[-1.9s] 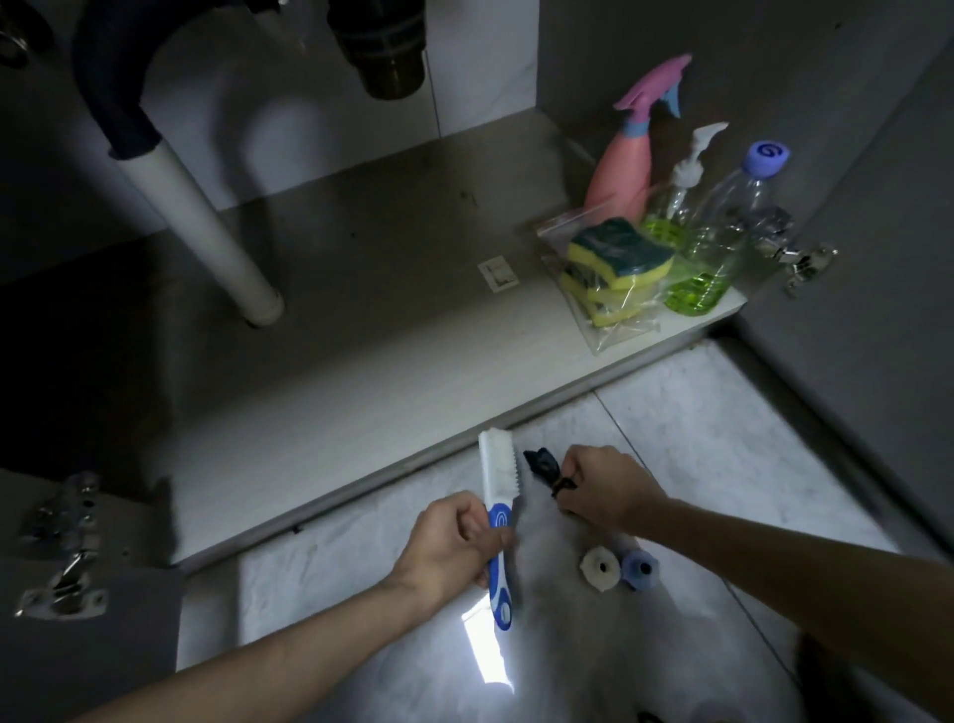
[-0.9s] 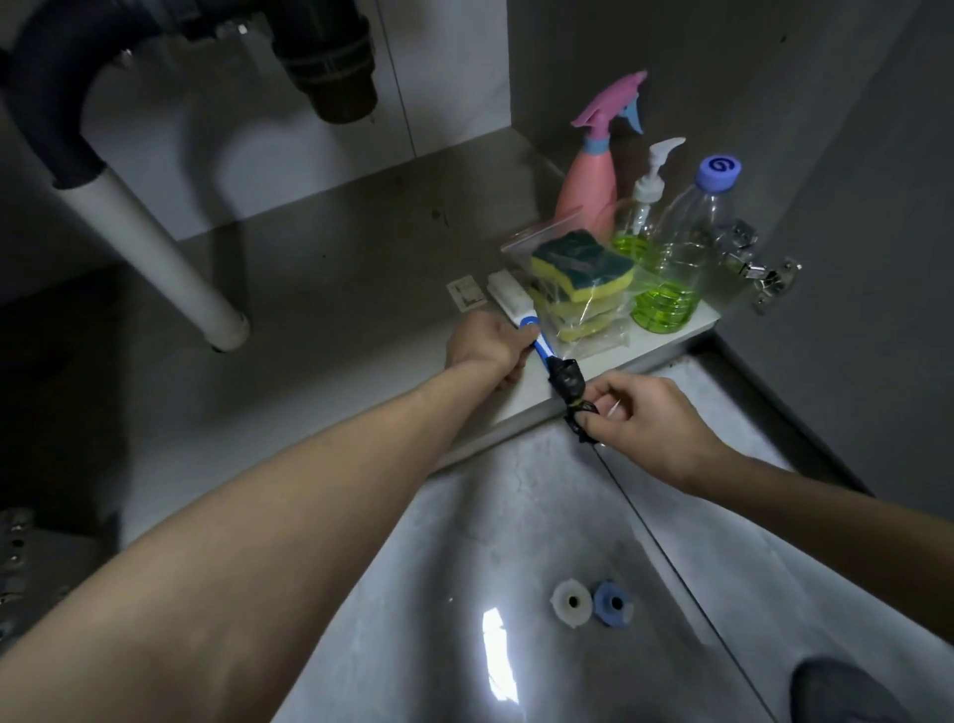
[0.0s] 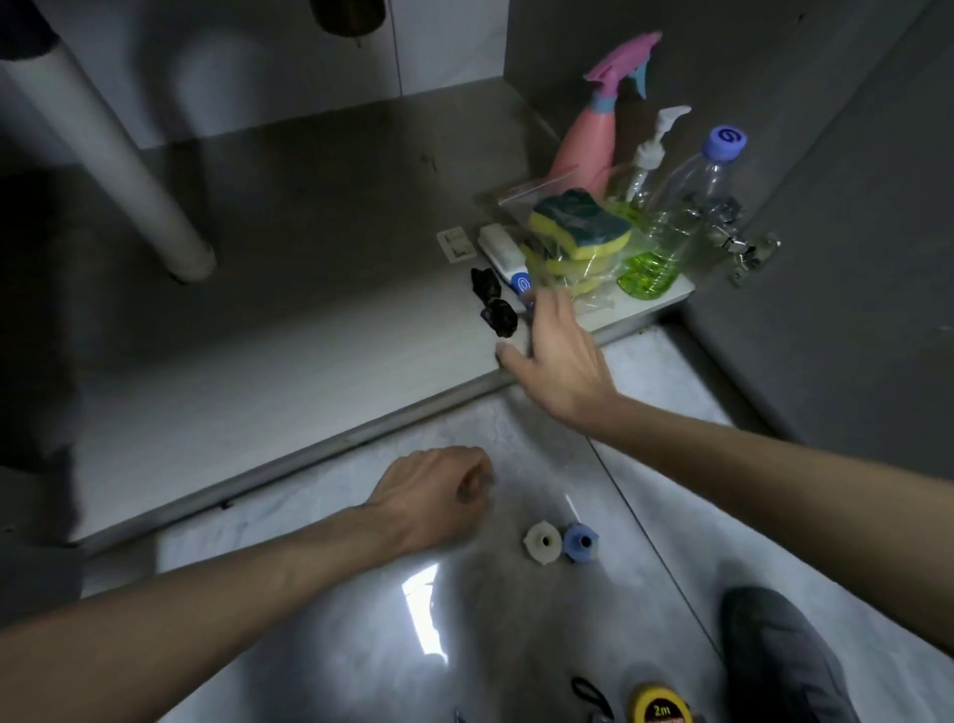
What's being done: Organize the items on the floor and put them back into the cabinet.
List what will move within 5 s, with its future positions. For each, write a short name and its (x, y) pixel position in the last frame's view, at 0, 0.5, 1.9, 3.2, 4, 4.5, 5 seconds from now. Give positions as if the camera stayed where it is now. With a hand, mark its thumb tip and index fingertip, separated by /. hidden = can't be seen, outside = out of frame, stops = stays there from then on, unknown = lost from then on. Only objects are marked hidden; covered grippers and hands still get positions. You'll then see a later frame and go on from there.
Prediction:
white hose adapter: (543, 543) (545, 543) (466, 284) stops
blue hose adapter: (580, 543) (582, 543) (463, 333) stops
claw hammer: hidden hidden hidden outside outside (133, 355) (128, 363)
adjustable wrench: hidden hidden hidden outside outside (331, 601) (296, 403)
left hand: (490, 491)/(490, 477) (550, 570)/(549, 532) (421, 318)/(418, 287) outside outside (133, 363)/(149, 393) (120, 369)/(127, 392)
right hand: (502, 342)/(521, 304) (592, 563)/(584, 519) (480, 347)/(468, 333) outside outside (326, 549)/(317, 595) (281, 402)/(307, 406)

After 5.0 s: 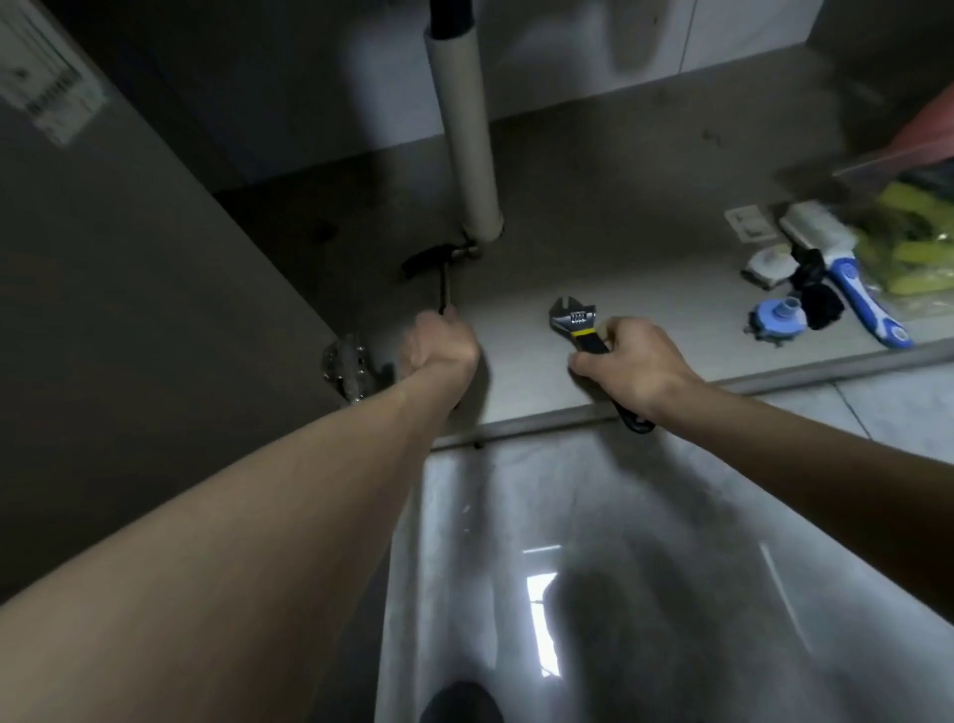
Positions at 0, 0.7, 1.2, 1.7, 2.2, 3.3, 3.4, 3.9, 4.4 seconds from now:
claw hammer: (446, 303) (444, 334) (426, 331) (427, 333) (427, 334) (423, 322) stops
adjustable wrench: (598, 358) (560, 342) (559, 345) (497, 345) (471, 343) (454, 313) stops
left hand: (442, 306)/(433, 328) (454, 332)/(434, 337) (430, 328)/(419, 342) (433, 331)/(416, 332) (425, 342)/(416, 334) outside outside outside outside
right hand: (572, 356)/(595, 365) (557, 361)/(560, 332) (570, 370)/(576, 357) (494, 365)/(505, 349) (459, 365)/(472, 349) outside outside outside outside

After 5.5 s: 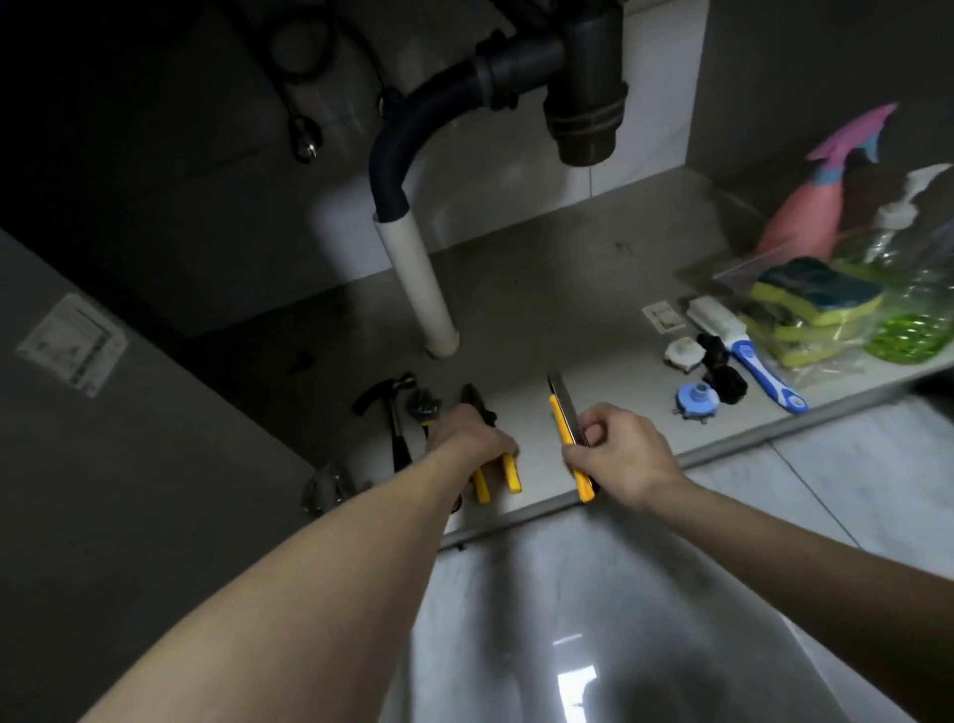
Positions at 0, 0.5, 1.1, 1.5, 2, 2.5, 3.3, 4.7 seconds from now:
yellow-handled pliers: (487, 440) (469, 442) (465, 442) (465, 443) (475, 472) stops
yellow utility knife: (569, 435) (522, 432) (493, 433) (496, 437) (513, 462) stops
yellow striped screwdriver: outside outside outside outside outside outside outside (571, 452)
screwdriver with thick black and yellow grip: outside outside outside outside outside outside outside (715, 569)
left hand: (522, 449)/(483, 442) (502, 451)/(465, 451) (456, 443)/(449, 452) (461, 429)/(450, 449) (652, 501)/(619, 492) outside outside (569, 451)/(553, 457)
right hand: (568, 450)/(579, 440) (523, 439)/(540, 428) (498, 446)/(511, 433) (498, 433)/(516, 430) (753, 648)/(755, 682) outside outside (705, 585)/(720, 600)

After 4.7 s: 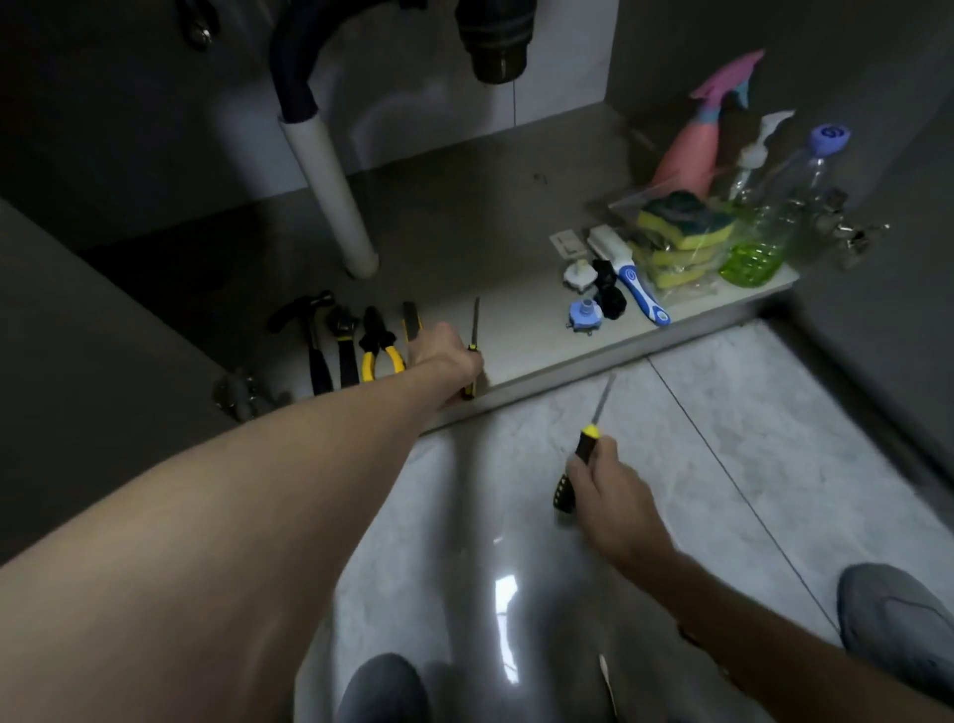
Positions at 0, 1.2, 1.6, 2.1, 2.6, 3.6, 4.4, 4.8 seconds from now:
yellow striped screwdriver: (473, 355) (437, 357) (436, 351) (434, 336) stops
screwdriver with thick black and yellow grip: (584, 447) (469, 332) (455, 334) (462, 354) stops
long yellow striped flathead screwdriver: (608, 689) (608, 689) (608, 689) (608, 689) (608, 689) (567, 629) (487, 346) (491, 336)
small yellow striped screwdriver: outside outside outside outside outside outside (537, 327) (520, 328)
left hand: (473, 357)/(460, 364) (435, 343)/(428, 346) (418, 311)/(418, 335) (436, 308)/(420, 326) (624, 628)/(598, 620) (605, 699)/(585, 704) (501, 344)/(479, 326) (511, 324)/(491, 333)
right hand: (573, 456)/(583, 467) (462, 347)/(480, 329) (452, 349)/(469, 329) (502, 361)/(514, 358) (687, 720)/outside outside (541, 352)/(551, 358) (524, 345)/(535, 349)

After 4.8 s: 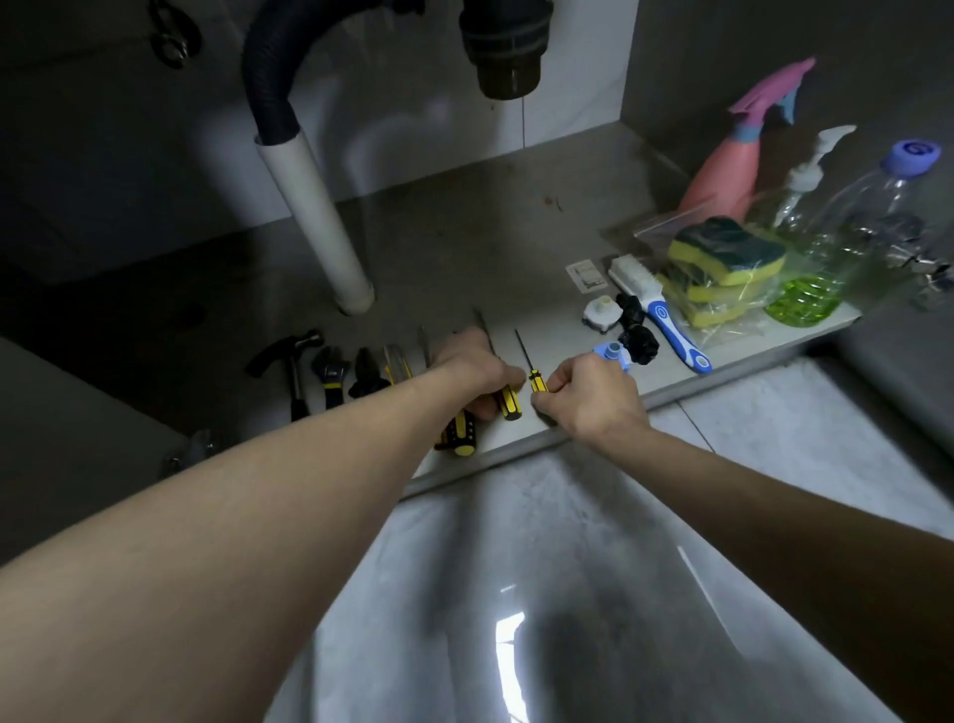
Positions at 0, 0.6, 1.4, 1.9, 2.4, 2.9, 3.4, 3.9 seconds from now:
yellow striped screwdriver: (426, 355) (435, 412) stops
screwdriver with thick black and yellow grip: (462, 426) (455, 401) stops
long yellow striped flathead screwdriver: (501, 382) (496, 364) (500, 381) (486, 392) stops
small yellow striped screwdriver: (535, 377) (533, 377) (538, 378) (537, 376) (511, 381) stops
left hand: (525, 373)/(501, 383) (454, 382)/(424, 383) (477, 363)/(511, 354) (474, 385)/(498, 374) (474, 383)/(488, 371) (471, 379)/(488, 370) (648, 437)/(660, 423) outside
right hand: (540, 396)/(552, 400) (445, 436)/(463, 408) (534, 390)/(542, 370) (534, 388)/(542, 366) (520, 397)/(522, 377) (513, 396)/(519, 377) (712, 597)/(691, 591) outside

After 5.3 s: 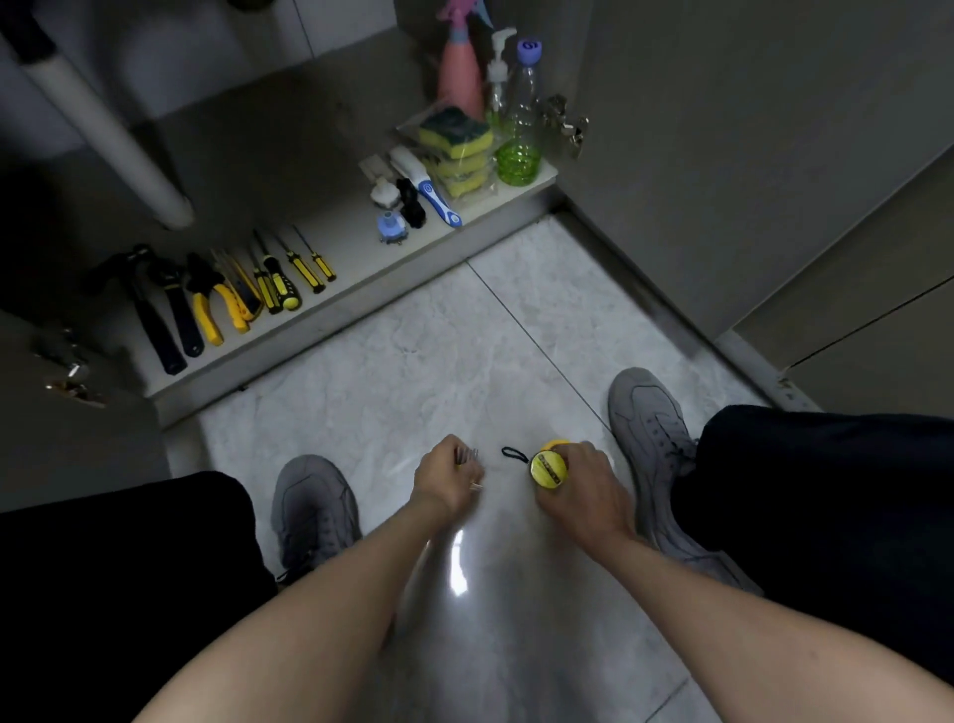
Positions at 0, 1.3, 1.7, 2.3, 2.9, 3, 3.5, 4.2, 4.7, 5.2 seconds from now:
hex key set in orange holder: (470, 462) (325, 214) (334, 219) (329, 226) stops
tape roll with yellow label: (549, 468) (361, 259) (347, 256) stops
yellow tape measure: (558, 444) (558, 444) (558, 444) (558, 444) (558, 444) (558, 444) (573, 464) (509, 388) (333, 200) (321, 208)
black voltage tester pen: (600, 484) (600, 484) (600, 484) (600, 484) (600, 484) (600, 484) (599, 476) (562, 388) (409, 236) (361, 231)
left hand: (476, 467)/(465, 469) (328, 210)/(340, 215) (335, 226)/(350, 227) (340, 236)/(344, 228) (374, 195)/(385, 185) (421, 229)/(434, 221) (582, 469)/(587, 434) (500, 390)/(521, 364) (333, 212)/(333, 167) (315, 214)/(316, 182)
right hand: (541, 476)/(550, 459) (360, 273)/(358, 245) (340, 274)/(351, 248) (336, 264)/(348, 248) (426, 297)/(431, 277) (490, 330)/(487, 321) (597, 488)/(611, 470) (570, 369)/(579, 366) (434, 254)/(420, 244) (374, 249)/(368, 239)

